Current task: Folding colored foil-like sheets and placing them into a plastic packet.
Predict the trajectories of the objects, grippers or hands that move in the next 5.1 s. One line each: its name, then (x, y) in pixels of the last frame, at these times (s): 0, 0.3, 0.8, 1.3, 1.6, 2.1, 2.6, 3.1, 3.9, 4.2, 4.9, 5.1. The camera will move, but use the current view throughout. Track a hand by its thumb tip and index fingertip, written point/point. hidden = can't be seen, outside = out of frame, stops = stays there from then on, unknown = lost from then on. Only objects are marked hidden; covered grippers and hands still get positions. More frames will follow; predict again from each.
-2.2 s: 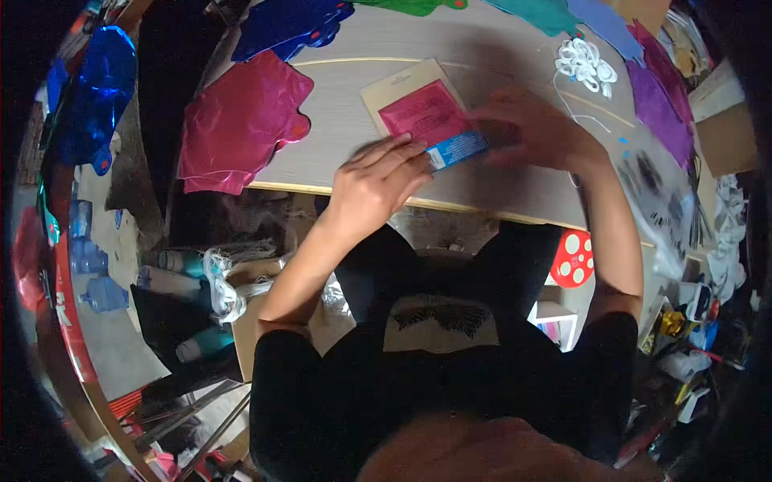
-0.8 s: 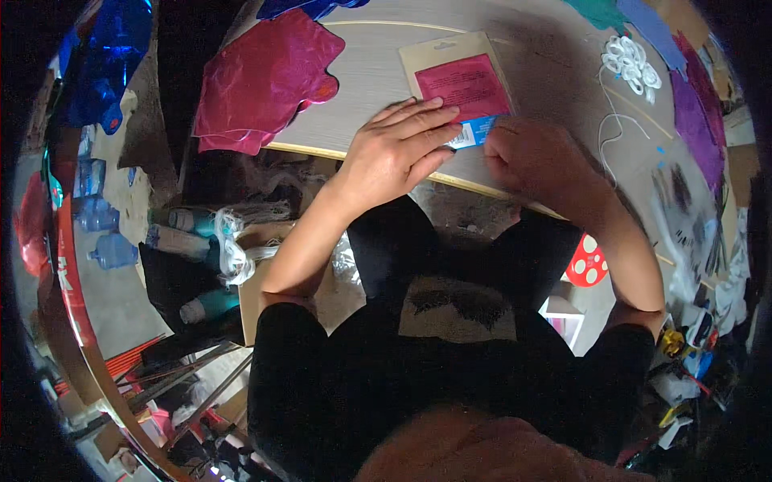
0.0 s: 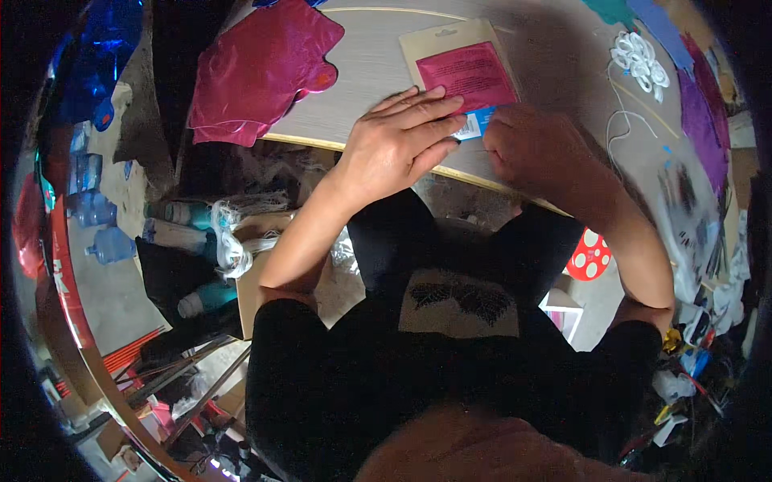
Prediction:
plastic packet with pink foil and card: (462, 77) (464, 79) (460, 76) (466, 79) (466, 83) (462, 100) (454, 97) (460, 96) (464, 143) (672, 339) hidden hidden
left hand: (450, 147)/(460, 122) (451, 146)/(463, 121) (450, 142)/(460, 116) (448, 149)/(457, 119) (441, 179)/(453, 139) (432, 164)/(435, 154) (432, 148)/(425, 145) (445, 179)/(458, 147) (362, 177)/(375, 151) (314, 69)/(319, 40) (349, 62)/(341, 47) (330, 73)/(323, 57)
right hand: (499, 152)/(502, 146) (506, 160)/(510, 150) (500, 156)/(499, 141) (508, 246)/(496, 229) (483, 230)/(481, 210) (514, 188)/(508, 147) (510, 145)/(512, 106) (514, 154)/(514, 120) (461, 211)/(470, 178) (657, 369)/(662, 357) (557, 332)/(561, 326) (587, 317)/(581, 323)

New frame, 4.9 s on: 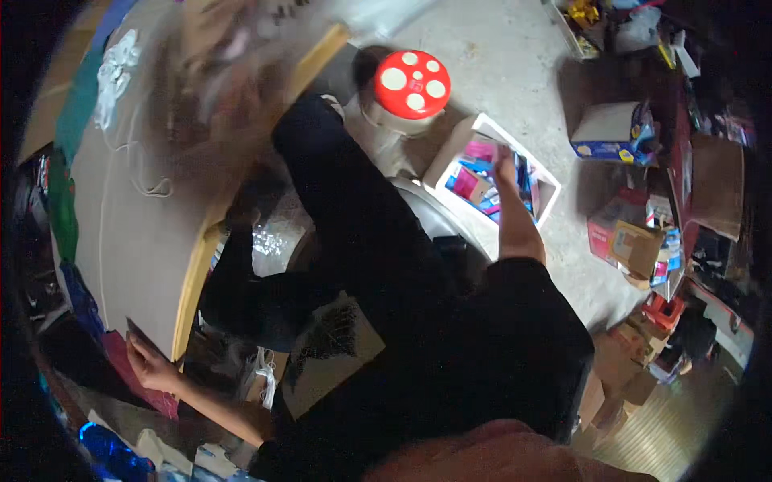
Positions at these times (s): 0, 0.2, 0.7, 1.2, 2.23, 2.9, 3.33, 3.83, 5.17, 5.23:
teal foil sheet: (78, 102) (78, 102) (78, 102) (74, 114) hidden (64, 208) (59, 233) (57, 228) (52, 219) (50, 216)
left hand: (134, 338)/(127, 335) (141, 348)/(133, 345) (120, 309)/(114, 306) (95, 179)/(91, 177) (107, 116)/(106, 107) (75, 250)/(60, 247) (70, 245)/(46, 239) (70, 237)/(67, 236) (58, 245)/(53, 239) (57, 241)/(52, 235)
right hand: (500, 154)/(496, 145) (479, 128)/(485, 137) (105, 57)/(101, 55) (101, 106)/(100, 94) unknown

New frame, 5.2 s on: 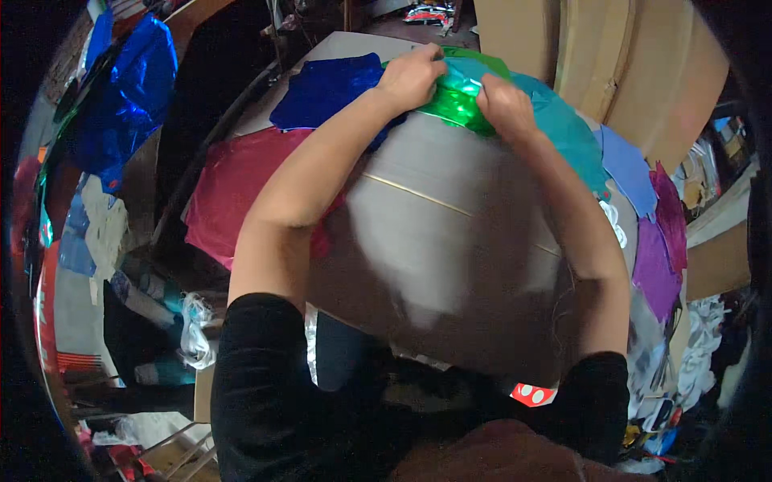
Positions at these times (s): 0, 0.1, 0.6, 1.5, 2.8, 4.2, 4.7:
teal foil sheet: (462, 75) (467, 73) (467, 73) (457, 74) (452, 65) (442, 81) (367, 24)
green foil sheet: (456, 104) (456, 104) (461, 106) (458, 106) (446, 93) (456, 78) (380, 72)
dark blue foil sheet: (326, 92) (326, 92) (326, 92) (326, 92) (326, 92) (326, 92) (346, 95)
left hand: (432, 80)/(440, 72) (436, 79)/(444, 71) (437, 111)/(438, 106) (440, 97)/(440, 90) (439, 91)/(435, 79) (423, 105)/(425, 90) (301, 132)/(308, 116)
right hand: (483, 96)/(486, 86) (489, 89)/(490, 77) (487, 104)/(461, 82) (476, 100)/(462, 83) (457, 93)/(454, 76) (451, 110)/(448, 94) (390, 59)/(379, 52)

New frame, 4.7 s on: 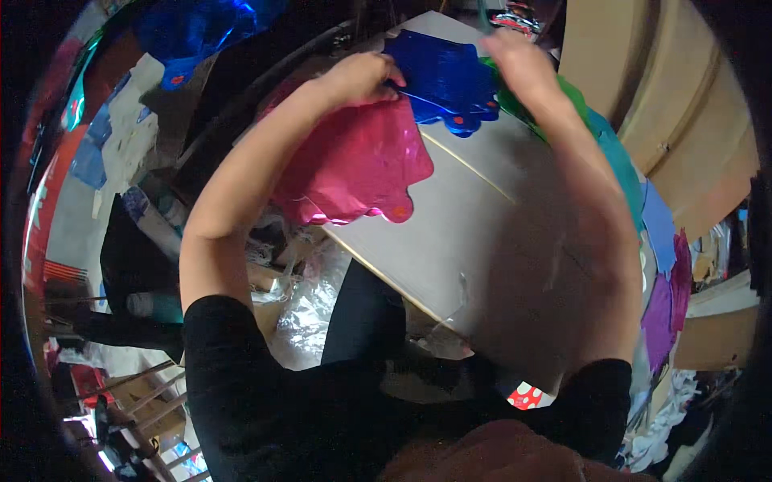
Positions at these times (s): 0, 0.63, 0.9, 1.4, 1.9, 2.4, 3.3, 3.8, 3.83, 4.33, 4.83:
teal foil sheet: (485, 17) (440, 55) (451, 54) (422, 74) (381, 105) (311, 141) (363, 139) (363, 121) (364, 121) (427, 172) (465, 209)
green foil sheet: (485, 66) (400, 41) (486, 113) (533, 66) (301, 110) (302, 113) (302, 118) (303, 124) (305, 122) (404, 173) (429, 217)
dark blue foil sheet: (440, 75) (432, 96) (441, 89) (510, 14) (324, 135) (278, 157) (322, 134) (322, 129) (327, 129) (337, 88) (367, 127)
pink foil sheet: (356, 157) (356, 157) (356, 157) (356, 157) (356, 157) (356, 157) (351, 170) (353, 168) (353, 168) (370, 139) (605, 55)
left hand: (388, 95)/(399, 82) (390, 89)/(400, 72) (401, 89)/(412, 78) (414, 105)/(416, 96) (294, 160)/(297, 140) (287, 190)/(279, 175) (295, 188)/(287, 173) (288, 187)/(270, 160) (289, 187)/(270, 160) (293, 196)/(297, 181) (300, 201)/(290, 186)
right hand: (497, 57)/(487, 46) (433, 88)/(448, 88) (433, 80)/(448, 87) outside (365, 146)/(346, 129) (336, 193)/(314, 188) (337, 202)/(346, 183) (348, 177)/(360, 167) (347, 180)/(362, 170) (352, 127)/(361, 130) outside

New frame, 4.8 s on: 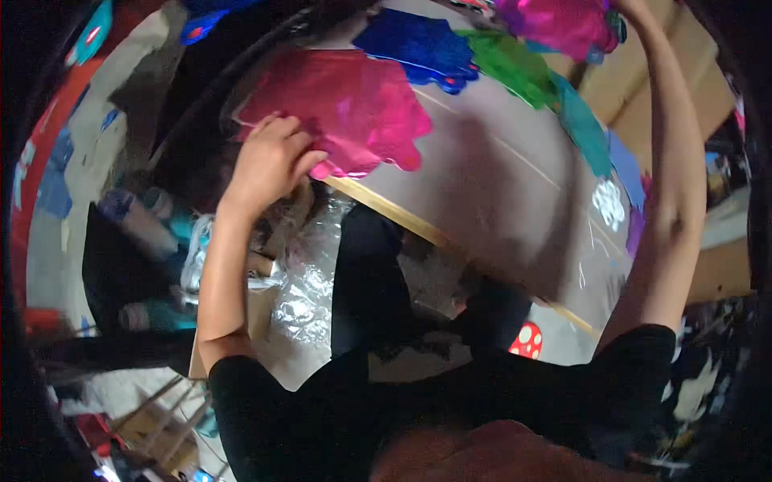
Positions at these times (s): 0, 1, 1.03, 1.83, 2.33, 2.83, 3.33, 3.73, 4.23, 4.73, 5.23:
teal foil sheet: (466, 150) (534, 207) (535, 207) (514, 201) (513, 189) (517, 182) (532, 202) (534, 199) (531, 196) (532, 193) (528, 186)
green foil sheet: (446, 153) (496, 222) (498, 224) (515, 261) (536, 249) (519, 239) (519, 239) (483, 198) (480, 197) (481, 198) (482, 181)
dark blue foil sheet: (372, 93) (472, 182) (472, 181) (490, 153) (490, 181) stops
pink foil sheet: (557, 24) (563, 172) (563, 172) (553, 272) (546, 267) (564, 265) (569, 276) stops
left hand: (313, 162)/(300, 150) (460, 249)/(444, 190) (459, 254)/(448, 191) (472, 249)/(488, 167) (501, 266)/(514, 241) (512, 222)/(505, 216) (532, 260)/(534, 251) (530, 249)/(529, 241) (529, 259)/(532, 240) (531, 241)/(527, 234) (533, 224)/(518, 221)
right hand: outside (502, 266)/(504, 235) (505, 267)/(508, 237) (538, 233)/(546, 206) (529, 228)/(534, 199) (546, 278)/(546, 256) (548, 275)/(550, 254) (550, 268)/(547, 257) (546, 258)/(544, 249) (549, 250)/(551, 238) (549, 249)/(547, 236)

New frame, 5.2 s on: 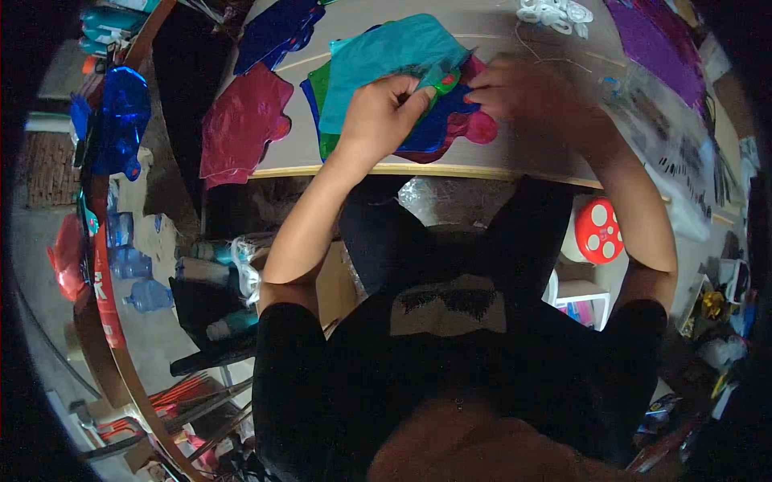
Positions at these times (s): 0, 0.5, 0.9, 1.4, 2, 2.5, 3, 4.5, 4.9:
teal foil sheet: (392, 63) (376, 57) (406, 65) (423, 77) (411, 86) (412, 88) (417, 86) (392, 58) (392, 58)
green foil sheet: (323, 102) (318, 100) (331, 107) (347, 107) (339, 92) (338, 42) (418, 10) hidden hidden
dark blue foil sheet: (432, 123) (432, 114) (330, 139) (333, 129) (320, 82) (313, 67) (338, 139) hidden hidden
pink foil sheet: (473, 127) (465, 128) (482, 88) (457, 116) (425, 152) hidden hidden hidden hidden
purple foil sheet: (656, 46) (656, 46) (656, 46) (656, 46) (656, 46) (656, 46) (656, 46) (683, 50) (679, 55)
left hand: (431, 94)/(418, 102) (411, 90)/(401, 83) (426, 123)/(424, 112) (456, 163)/(450, 133) (372, 131)/(308, 103) (365, 121)/(325, 95) (368, 58)/(355, 28) (678, 63)/(675, 51) (677, 43)/(681, 37)
right hand: (494, 108)/(475, 95) (475, 107)/(460, 87) (485, 150)/(487, 131) (508, 135)/(492, 113) (491, 79)/(474, 44) (468, 81)/(442, 50) (604, 15)/outside unknown

